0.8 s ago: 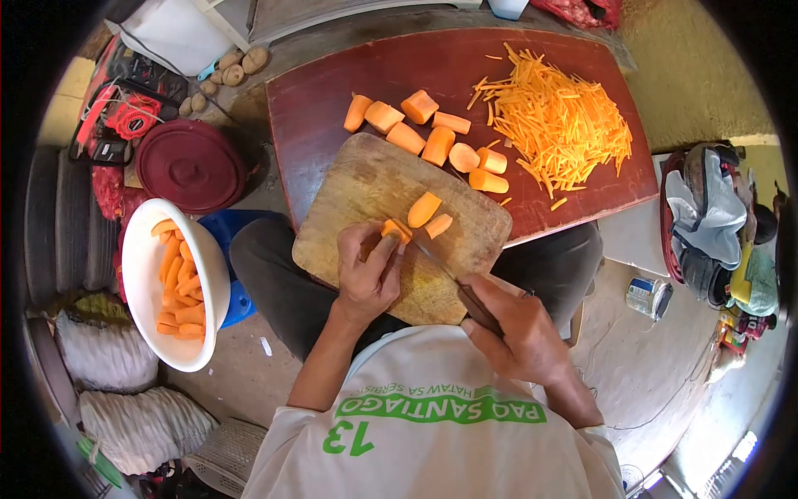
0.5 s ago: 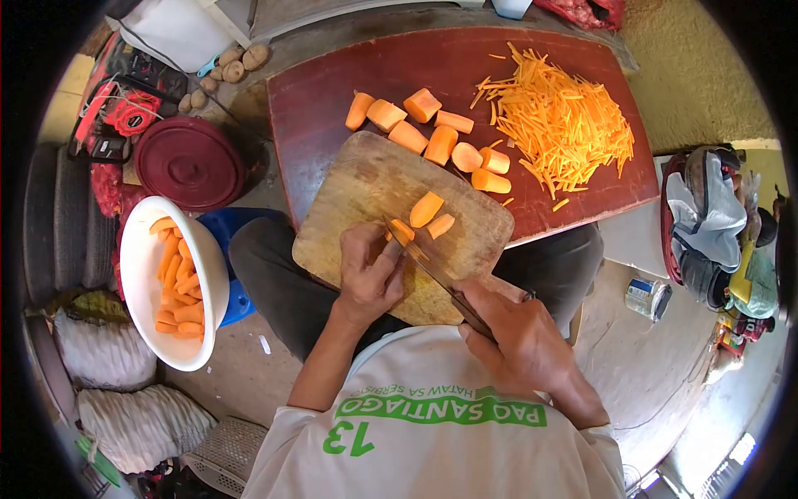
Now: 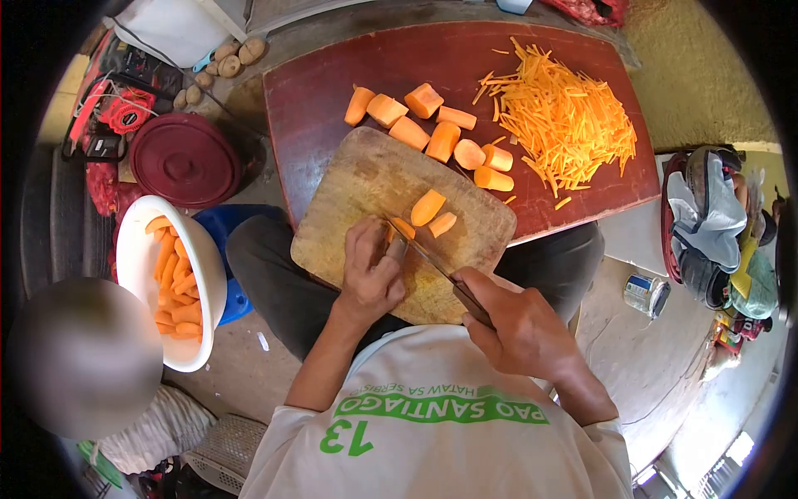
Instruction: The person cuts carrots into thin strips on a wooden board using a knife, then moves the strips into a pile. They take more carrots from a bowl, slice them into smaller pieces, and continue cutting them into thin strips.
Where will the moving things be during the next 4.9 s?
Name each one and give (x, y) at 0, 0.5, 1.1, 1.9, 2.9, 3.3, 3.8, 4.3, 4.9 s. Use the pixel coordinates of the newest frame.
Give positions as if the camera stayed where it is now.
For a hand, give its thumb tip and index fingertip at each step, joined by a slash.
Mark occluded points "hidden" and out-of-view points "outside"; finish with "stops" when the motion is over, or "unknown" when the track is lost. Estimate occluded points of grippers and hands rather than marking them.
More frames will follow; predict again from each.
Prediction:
left hand: (393, 263)/(400, 241) (399, 247)/(397, 238) (394, 263)/(400, 242) (388, 260)/(394, 240) (385, 257)/(394, 245) stops
right hand: (473, 323)/(462, 271) (472, 306)/(464, 256) (477, 332)/(465, 287) (469, 328)/(457, 285) (462, 327)/(453, 282) (456, 307)/(451, 266) (456, 328)/(450, 283) (455, 298)/(449, 269) (454, 324)/(454, 294)

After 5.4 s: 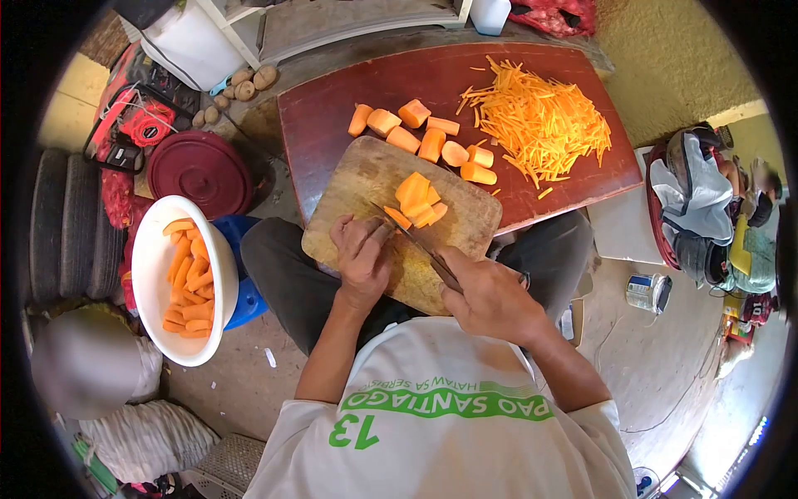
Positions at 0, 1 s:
kitchen knife: (426, 252) (492, 262)
carrot chunk: (394, 220) (410, 212)
left hand: (379, 244)/(389, 228) (423, 224)/(413, 179)
right hand: (449, 291)/(445, 256) (504, 282)/(498, 274)

